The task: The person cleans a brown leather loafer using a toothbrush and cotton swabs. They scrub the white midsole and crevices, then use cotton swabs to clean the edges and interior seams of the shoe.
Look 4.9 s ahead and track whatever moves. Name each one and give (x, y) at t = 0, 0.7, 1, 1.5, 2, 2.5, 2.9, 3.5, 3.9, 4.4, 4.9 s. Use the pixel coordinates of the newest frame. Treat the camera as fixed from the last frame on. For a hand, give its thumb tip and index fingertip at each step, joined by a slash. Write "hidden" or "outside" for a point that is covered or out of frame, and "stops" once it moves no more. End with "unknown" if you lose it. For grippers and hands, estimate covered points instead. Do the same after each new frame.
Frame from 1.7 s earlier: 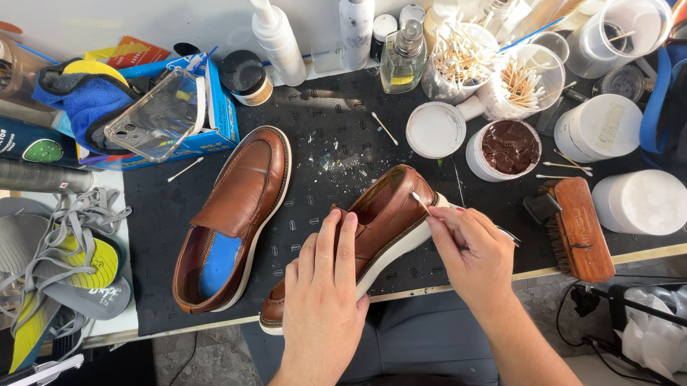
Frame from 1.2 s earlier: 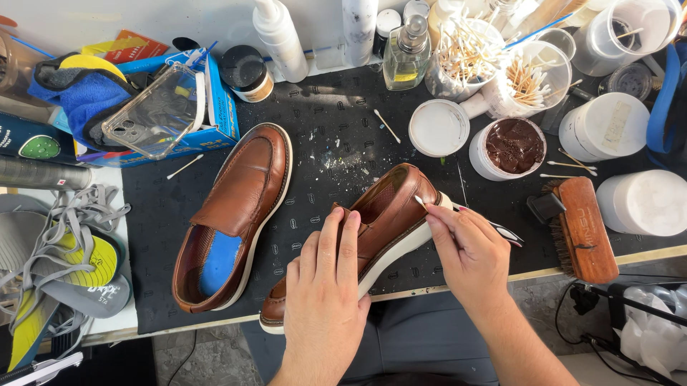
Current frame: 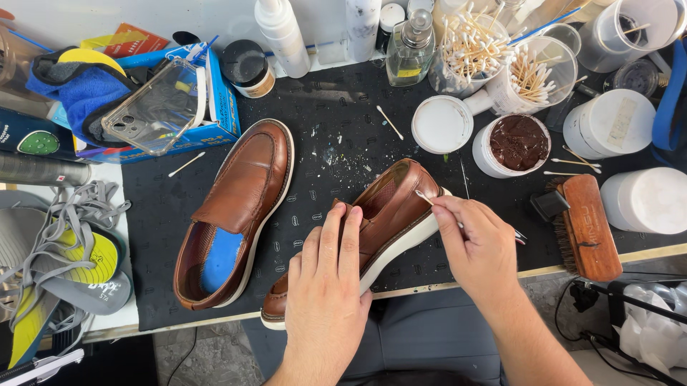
brown leather loafer: (365, 234) (367, 235) (367, 234) (366, 235) (365, 233) (365, 233) (365, 234) (364, 235) (370, 253) (392, 231) (373, 197)
wooden cotton swab: (433, 203) (441, 196) (426, 208) (438, 199) (407, 229) (402, 230) (407, 226) (448, 229) (501, 229) (474, 242) (422, 228)
left hand: (364, 297)/(353, 207) (365, 294)/(353, 209) (366, 298)/(355, 212) (366, 298)/(356, 210) (362, 289)/(350, 206) (362, 289)/(350, 206) (361, 288)/(349, 205) (358, 286)/(349, 207) (343, 261)/(397, 217) (390, 245)/(340, 189) (366, 203)/(353, 149)
right hand: (437, 208)/(438, 200) (445, 200)/(444, 193) (431, 212)/(432, 205) (440, 202)/(441, 195) (414, 233)/(414, 226) (408, 236)/(405, 226) (416, 232)/(414, 222) (456, 230)/(447, 222) (504, 233)/(509, 210) (483, 245)/(498, 241) (432, 231)/(433, 219)

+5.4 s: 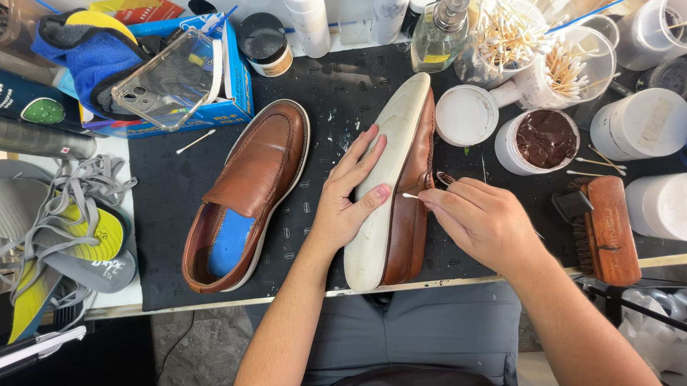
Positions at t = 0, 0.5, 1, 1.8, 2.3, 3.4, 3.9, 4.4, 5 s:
wooden cotton swab: (424, 198) (422, 238) (430, 203) (425, 207) (421, 202) (416, 223) (423, 238) (414, 264) (412, 249)
right hand: (431, 207)/(426, 195) (431, 244)/(425, 228) (435, 214)/(433, 201) (433, 215)/(428, 206) (430, 210)/(424, 199) (426, 233)/(419, 219) (429, 246)/(429, 236) (423, 269)/(420, 255) (418, 258)/(417, 243)

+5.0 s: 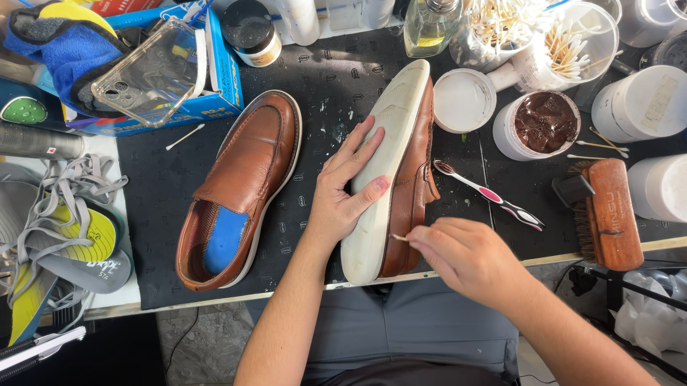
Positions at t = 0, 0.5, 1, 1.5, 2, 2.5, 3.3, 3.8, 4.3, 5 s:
wooden cotton swab: (409, 240) (408, 244) (412, 246) (413, 250) (415, 258) (412, 259) (415, 262) (550, 25) hidden hidden
right hand: (415, 249)/(414, 234) (415, 247)/(415, 238) (418, 250)/(420, 242) (418, 255)/(421, 248) (421, 258)/(423, 250) (422, 255)/(421, 249) (423, 259)/(425, 252) (570, 33)/(564, 34) (612, 24)/(614, 2) (575, 33)/(577, 16)

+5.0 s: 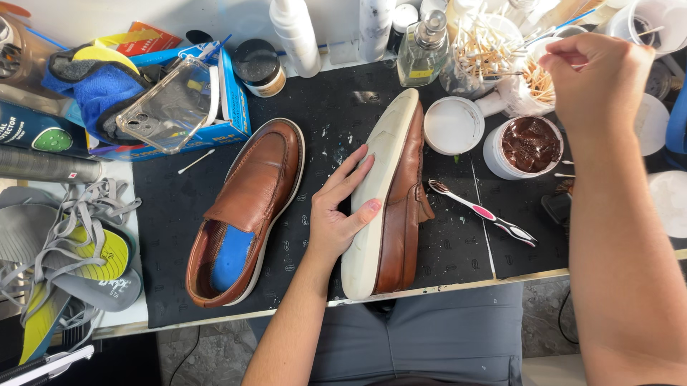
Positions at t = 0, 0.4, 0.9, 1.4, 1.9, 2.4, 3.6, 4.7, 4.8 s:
wooden cotton swab: (540, 66) (537, 149) (424, 209) (420, 227) (419, 232) (415, 212) (403, 270) (398, 279) (399, 274)
right hand: (551, 67)/(552, 53) (577, 147)/(586, 146) (435, 218)/(428, 206) (427, 232)/(422, 223) (423, 240)/(418, 229) (422, 220)/(418, 211) (410, 273)/(405, 264) (407, 285)/(403, 272) (407, 280)/(404, 268)

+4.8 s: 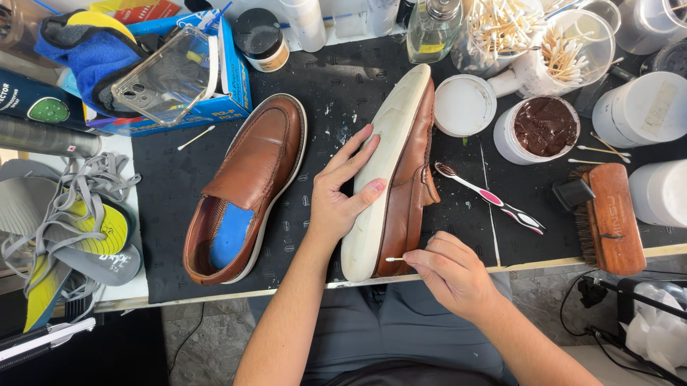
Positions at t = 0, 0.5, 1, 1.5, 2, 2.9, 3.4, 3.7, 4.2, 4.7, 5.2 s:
wooden cotton swab: (404, 258) (397, 263) (404, 269) (421, 246) (437, 183) (426, 222) (428, 224) (431, 210) (431, 209) (431, 208) (470, 226)
right hand: (412, 264)/(410, 252) (414, 269)/(405, 256) (417, 272)/(407, 261) (427, 249)/(431, 243) (442, 186)/(444, 180) (433, 225)/(432, 221) (432, 227)/(431, 221) (437, 216)/(436, 210) (435, 213)/(435, 209) (439, 213)/(437, 209) (479, 227)/(470, 228)

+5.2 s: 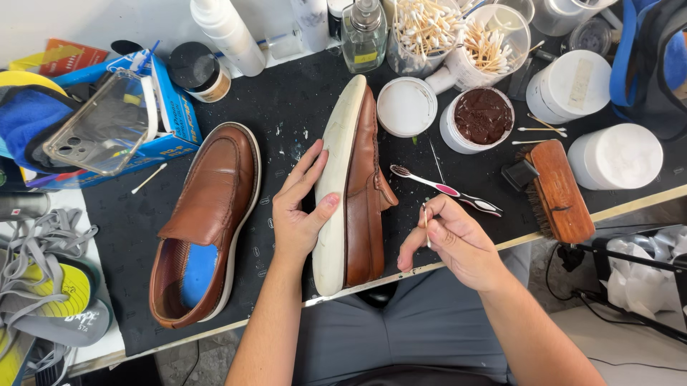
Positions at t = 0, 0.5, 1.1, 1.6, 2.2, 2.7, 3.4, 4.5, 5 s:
brown leather loafer: (350, 189) (347, 213) (350, 223) (335, 233) (322, 239) (322, 240) (327, 241) stops
wooden cotton swab: (426, 225) (446, 227) (485, 157) (417, 184) (378, 160) (368, 175) (365, 204) (368, 214) (388, 230)
left hand: (341, 199)/(327, 157) (340, 219)/(332, 162) (354, 213)/(349, 135) (343, 197)/(367, 116) (311, 205)/(348, 127) (314, 204)/(348, 129) (328, 210)/(362, 137) (340, 211)/(364, 137) (331, 208)/(359, 136)
right hand: (434, 225)/(427, 227) (450, 228)/(451, 218) (479, 150)/(479, 147) (417, 184)/(414, 171) (379, 164)/(380, 157) (376, 182)/(374, 174) (373, 210)/(368, 197) (378, 223)/(369, 208) (396, 228)/(383, 227)

